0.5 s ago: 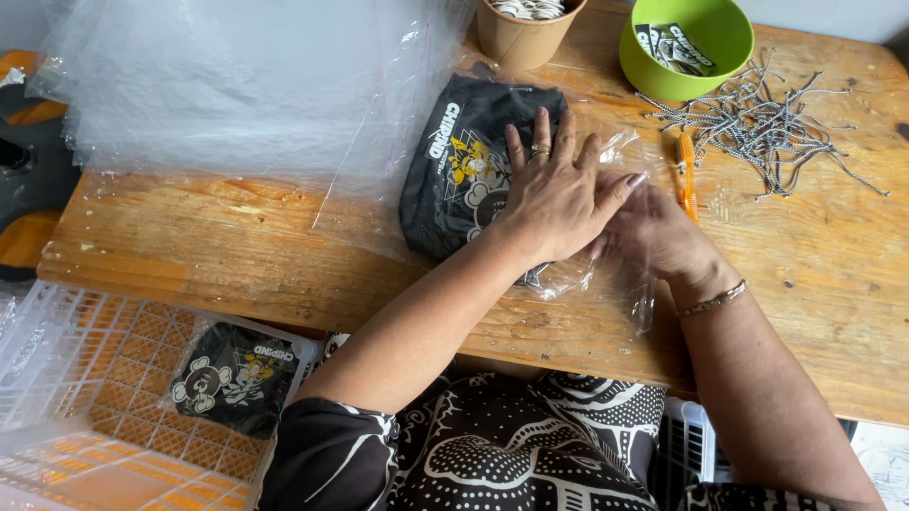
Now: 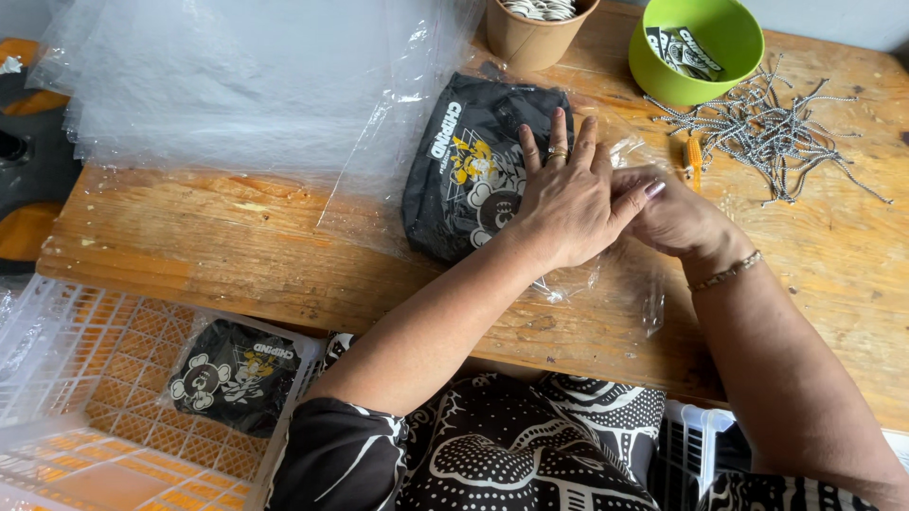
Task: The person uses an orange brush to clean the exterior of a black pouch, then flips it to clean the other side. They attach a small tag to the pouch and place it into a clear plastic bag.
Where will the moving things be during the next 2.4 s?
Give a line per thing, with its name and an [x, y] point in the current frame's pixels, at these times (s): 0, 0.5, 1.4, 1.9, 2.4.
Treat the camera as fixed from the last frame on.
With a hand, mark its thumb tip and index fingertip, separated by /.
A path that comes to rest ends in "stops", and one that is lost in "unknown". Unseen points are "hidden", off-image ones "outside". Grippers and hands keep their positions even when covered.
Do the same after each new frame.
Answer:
black pouch with bear print: [487, 170] [463, 160] [525, 185] [528, 185] [487, 166]
clear plastic bag: [540, 199] [517, 185] [574, 198] [575, 198] [556, 193]
left hand: [654, 186]/[605, 148] [669, 176]/[615, 132] [668, 155]/[652, 88] [639, 177]/[604, 131] [642, 186]/[603, 134]
right hand: [595, 224]/[577, 197] [607, 221]/[589, 213] [721, 191]/[648, 154] [703, 181]/[617, 212] [606, 199]/[577, 212]

